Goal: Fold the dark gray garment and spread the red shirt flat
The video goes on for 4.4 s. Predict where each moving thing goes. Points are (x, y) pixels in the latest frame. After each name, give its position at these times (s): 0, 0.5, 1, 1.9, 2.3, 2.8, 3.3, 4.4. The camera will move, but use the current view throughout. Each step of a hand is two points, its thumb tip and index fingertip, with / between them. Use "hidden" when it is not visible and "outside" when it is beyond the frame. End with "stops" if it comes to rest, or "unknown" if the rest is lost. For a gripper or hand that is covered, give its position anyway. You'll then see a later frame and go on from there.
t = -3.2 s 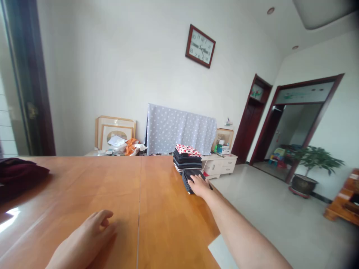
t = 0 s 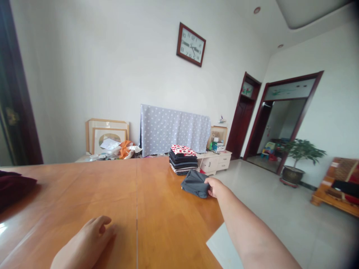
dark gray garment: (196, 185) (190, 178) (190, 178) (192, 178) (191, 183) (191, 181) (193, 181) (190, 187)

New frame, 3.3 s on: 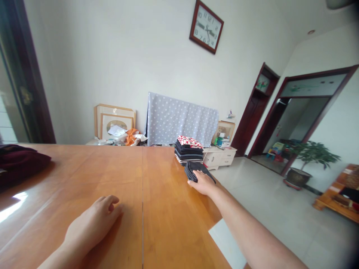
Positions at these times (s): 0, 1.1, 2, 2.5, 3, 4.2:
dark gray garment: (198, 173) (195, 177) (195, 177) hidden hidden (164, 194)
left hand: (121, 204)/(117, 204) (121, 204)/(117, 204) (121, 204)/(117, 203) (121, 203)/(117, 203) (122, 203)/(118, 205) (133, 212)/(133, 211)
right hand: (190, 182)/(194, 172) (207, 171)/(209, 169) (194, 171)/(194, 167) unknown

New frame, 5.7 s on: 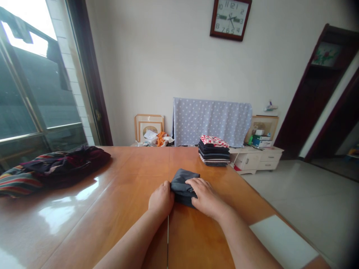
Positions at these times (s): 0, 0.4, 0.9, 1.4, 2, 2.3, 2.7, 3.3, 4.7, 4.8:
left hand: (170, 193)/(170, 191) (171, 195)/(170, 190) (170, 195)/(170, 191) (171, 196)/(172, 187) (171, 196)/(184, 183) (170, 195)/(182, 182) (170, 196)/(180, 179) (176, 195)/(182, 180) (181, 198)/(190, 185) (181, 198)/(191, 186)
right hand: (197, 198)/(186, 185) (197, 198)/(191, 193) (199, 192)/(193, 191) (199, 203)/(196, 196) (202, 200)/(198, 197) (207, 190)/(207, 191) (200, 192)/(202, 187) (198, 190)/(200, 187) (198, 184)/(205, 170) (197, 185)/(204, 170)

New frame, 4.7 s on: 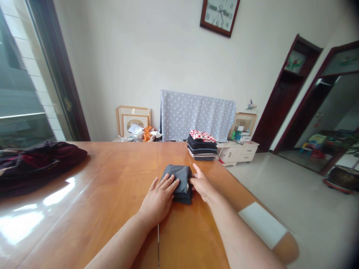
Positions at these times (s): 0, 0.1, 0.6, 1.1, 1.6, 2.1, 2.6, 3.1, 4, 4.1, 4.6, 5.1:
left hand: (171, 195)/(180, 182) (171, 196)/(181, 182) (173, 198)/(183, 184) (176, 196)/(182, 183) (176, 195)/(183, 183) (176, 194)/(184, 184) (180, 199)/(189, 190) (179, 203)/(189, 193) (160, 188)/(167, 183) (162, 190)/(169, 186) (161, 194)/(168, 190) (161, 196)/(168, 192)
right hand: (187, 180)/(194, 165) (187, 180)/(193, 165) (188, 175)/(193, 165) (188, 187)/(189, 184) (188, 192)/(188, 189) (189, 194)/(189, 192) (189, 185)/(191, 191) (189, 172)/(187, 172) (180, 182)/(183, 173) (180, 182)/(183, 173) (180, 183)/(183, 174) (168, 173)/(177, 168)

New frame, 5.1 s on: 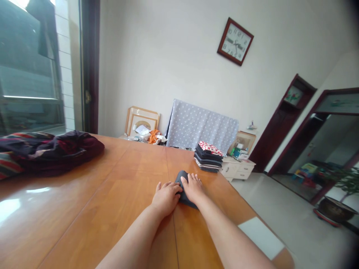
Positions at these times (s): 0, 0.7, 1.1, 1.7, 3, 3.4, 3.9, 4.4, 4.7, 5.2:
dark gray garment: (186, 189) (184, 188) (185, 189) (187, 190) (188, 185) (207, 184) (216, 176) stops
left hand: (178, 196)/(184, 194) (173, 196)/(177, 187) (174, 196)/(178, 190) (175, 194)/(179, 189) (174, 191)/(178, 190) (175, 191)/(179, 190) (178, 193)/(181, 193) (183, 194)/(182, 199) stops
right hand: (183, 176)/(189, 174) (182, 180)/(190, 175) (179, 182)/(189, 175) (190, 177)/(192, 175) (191, 199)/(189, 196) (214, 197)/(212, 194) (225, 187)/(222, 185) (224, 186)/(219, 180) (229, 181)/(225, 177) (216, 180)/(219, 176)

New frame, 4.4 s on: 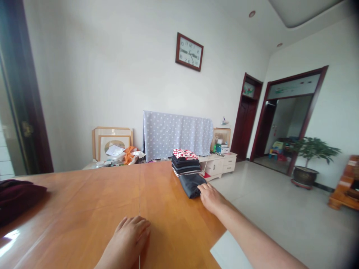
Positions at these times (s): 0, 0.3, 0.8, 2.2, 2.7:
left hand: (149, 228)/(151, 234) (151, 230)/(151, 235) (151, 230)/(151, 238) (149, 231)/(147, 242) (145, 234)/(145, 242)
right hand: (203, 194)/(198, 189) (207, 188)/(203, 183) (194, 191)/(199, 183) (197, 202)/(196, 208) (174, 219)/(176, 227)

